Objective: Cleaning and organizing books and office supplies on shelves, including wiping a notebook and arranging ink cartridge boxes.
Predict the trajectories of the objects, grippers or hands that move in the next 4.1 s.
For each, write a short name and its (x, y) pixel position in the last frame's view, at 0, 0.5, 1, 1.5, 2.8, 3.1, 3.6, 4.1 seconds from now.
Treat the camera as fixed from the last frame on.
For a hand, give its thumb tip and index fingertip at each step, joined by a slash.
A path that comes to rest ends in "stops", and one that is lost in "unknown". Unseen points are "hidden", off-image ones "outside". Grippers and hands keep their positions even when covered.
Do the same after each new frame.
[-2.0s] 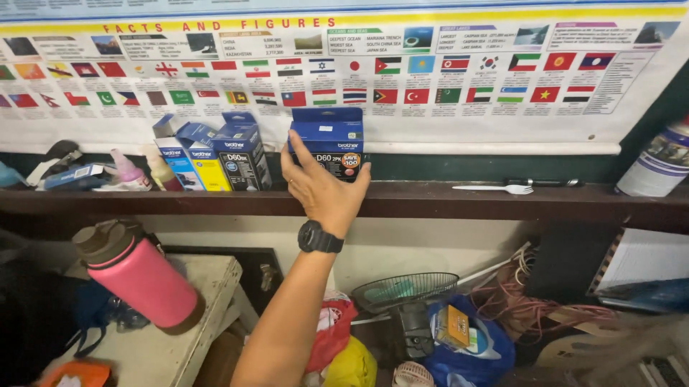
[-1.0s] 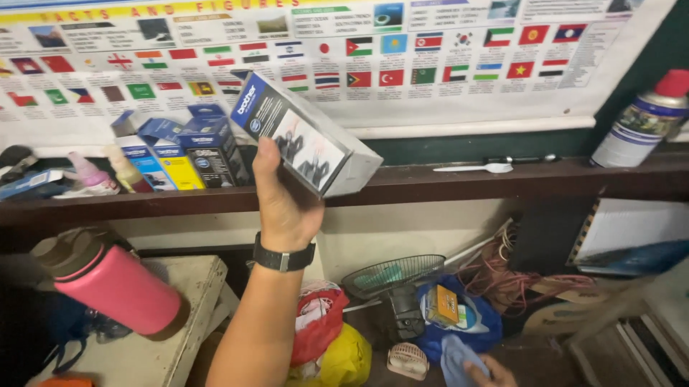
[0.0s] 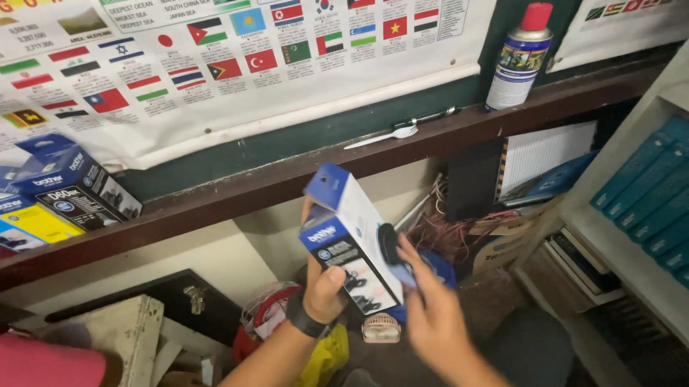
large Brother D60 two-pack ink box: (351, 242) (375, 259) (412, 256) (406, 246) (384, 227) (392, 243) (414, 254) (518, 245)
blue and black wiping cloth: (396, 258) (413, 288) (455, 291) (484, 253) (407, 296) (591, 217) (471, 228) (574, 339)
left hand: (341, 267)/(321, 198) (375, 301)/(342, 208) (419, 293)/(354, 213) (404, 274)/(384, 233) (397, 261)/(363, 221) (397, 272)/(369, 235) (413, 284)/(391, 246) (517, 271)/(508, 224)
right hand: (410, 287)/(399, 247) (404, 280)/(391, 265) (441, 293)/(435, 260) (497, 252)/(496, 261) (411, 291)/(404, 280) (590, 242)/(610, 211) (492, 269)/(471, 233) (596, 304)/(547, 260)

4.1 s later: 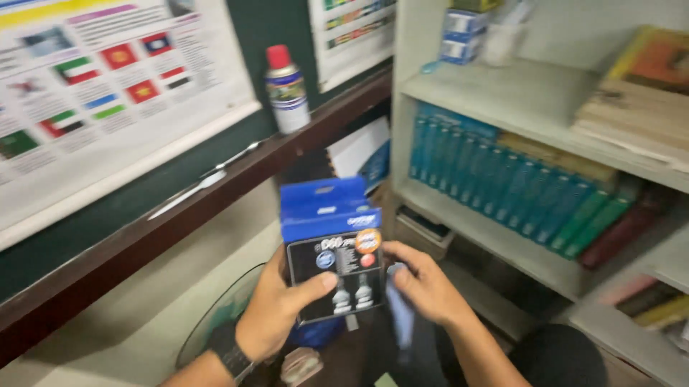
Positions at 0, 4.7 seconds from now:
blue and black wiping cloth: (401, 306) (338, 289)
left hand: (333, 277)/(323, 236) outside
right hand: (397, 274)/(369, 249) (338, 292)/(336, 268)

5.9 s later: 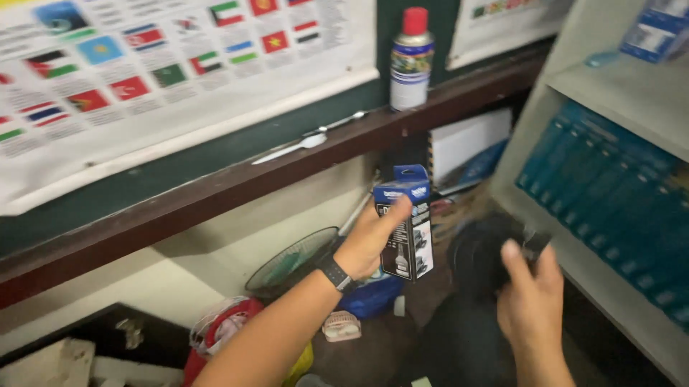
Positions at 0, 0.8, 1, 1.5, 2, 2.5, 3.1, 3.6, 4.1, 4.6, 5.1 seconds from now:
small Brother D60BK ink box: (405, 224) (398, 211) (376, 208) (387, 219) (444, 233) (442, 226) (438, 240) (423, 227) (421, 218) (427, 235) (498, 350)
blue and black wiping cloth: (490, 256) (422, 231) (443, 313) (504, 242) (474, 241) (473, 218) (463, 217) (456, 230) (440, 225) (493, 290) (501, 303)
left hand: (406, 201)/(413, 189) (370, 185)/(407, 188) (340, 176)/(375, 191) (373, 208)/(383, 195) (436, 234)/(448, 204) (447, 247)/(431, 209) (441, 270)/(443, 231) (423, 247)/(424, 218) (417, 238)/(407, 205) (424, 258)/(451, 210) (477, 378)/(500, 349)
right hand: (510, 246)/(516, 228) (423, 269)/(423, 236) (447, 300)/(457, 297) (546, 244)/(526, 233) (465, 247)/(462, 222) (463, 250)/(481, 205) (476, 243)/(462, 220) (458, 266)/(444, 250) (422, 264)/(420, 235) (522, 268)/(509, 257) (532, 312)/(522, 299)

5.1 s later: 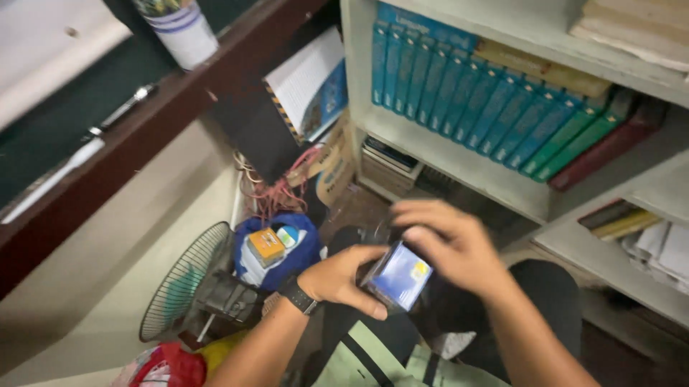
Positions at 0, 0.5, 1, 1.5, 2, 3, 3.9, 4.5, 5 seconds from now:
small Brother D60BK ink box: (396, 277) (448, 292) (438, 268) (434, 278) (430, 291) (432, 290) (418, 285) (421, 283) (414, 280)
blue and black wiping cloth: (390, 227) (400, 234) (411, 241) (408, 249) (407, 245) (400, 242) (397, 241) stops
left hand: (386, 314)/(399, 273) (423, 325)/(447, 300) (406, 274)/(423, 260) (414, 278)/(425, 274) (403, 262)/(413, 254) (414, 263)/(410, 254) (397, 254)/(399, 249) (397, 253)/(402, 247) (398, 248)/(402, 244)
right hand: (408, 232)/(397, 224) (466, 316)/(444, 262) (456, 294)/(457, 255) (450, 297)/(451, 257) (447, 324)/(455, 282) (435, 317)/(454, 293) (434, 310)/(423, 289) (439, 302)/(433, 302) (438, 278)/(440, 279)

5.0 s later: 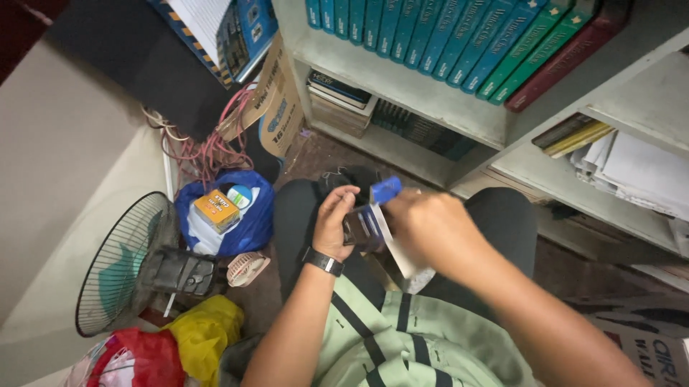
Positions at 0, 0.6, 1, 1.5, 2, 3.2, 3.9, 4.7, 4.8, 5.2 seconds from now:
small Brother D60BK ink box: (375, 226) (360, 207) (366, 206) (368, 201) (369, 209) (367, 212) (371, 212) (467, 211) (498, 204) (565, 209)
blue and black wiping cloth: (350, 183) hidden hidden hidden hidden (343, 185) (345, 185) (435, 169) (469, 159) (541, 179)
ink bottle with black cap: hidden (392, 163) (403, 143) (443, 123) (419, 158) hidden hidden hidden hidden hidden
left hand: (354, 195)/(359, 190) (345, 178)/(352, 182) (339, 185)/(356, 179) (340, 185)/(356, 180) (337, 189)/(350, 186) (346, 190)/(355, 185) (354, 191)/(362, 188) (433, 181)/(437, 183) (463, 172)/(467, 176) (529, 187)/(534, 195)
right hand: (398, 223)/(400, 223) (424, 128)/(414, 108) (442, 105)/(436, 90) (478, 76)/(480, 58) (447, 123)/(440, 98) (395, 225)/(373, 193) (401, 225)/(371, 212) (524, 207)/(516, 189) (559, 199)/(554, 184) (653, 202)/(641, 187)

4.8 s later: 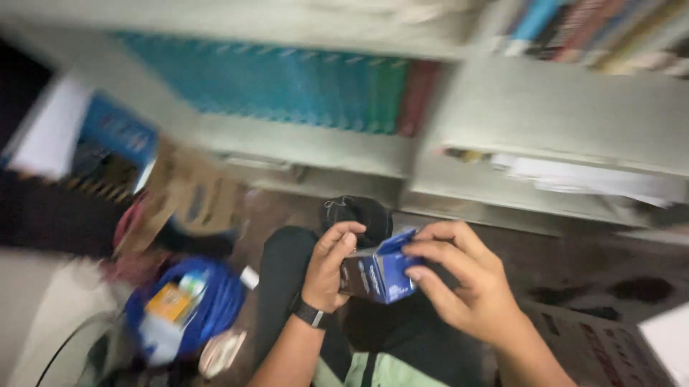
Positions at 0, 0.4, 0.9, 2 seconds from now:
small Brother D60BK ink box: (379, 271) (451, 254) outside outside
blue and black wiping cloth: (357, 218) (441, 211) outside hidden
left hand: (353, 234)/(362, 233) (429, 224)/(440, 228) (539, 380)/outside outside
right hand: (413, 269)/(407, 252) (501, 249)/(491, 233) outside unknown

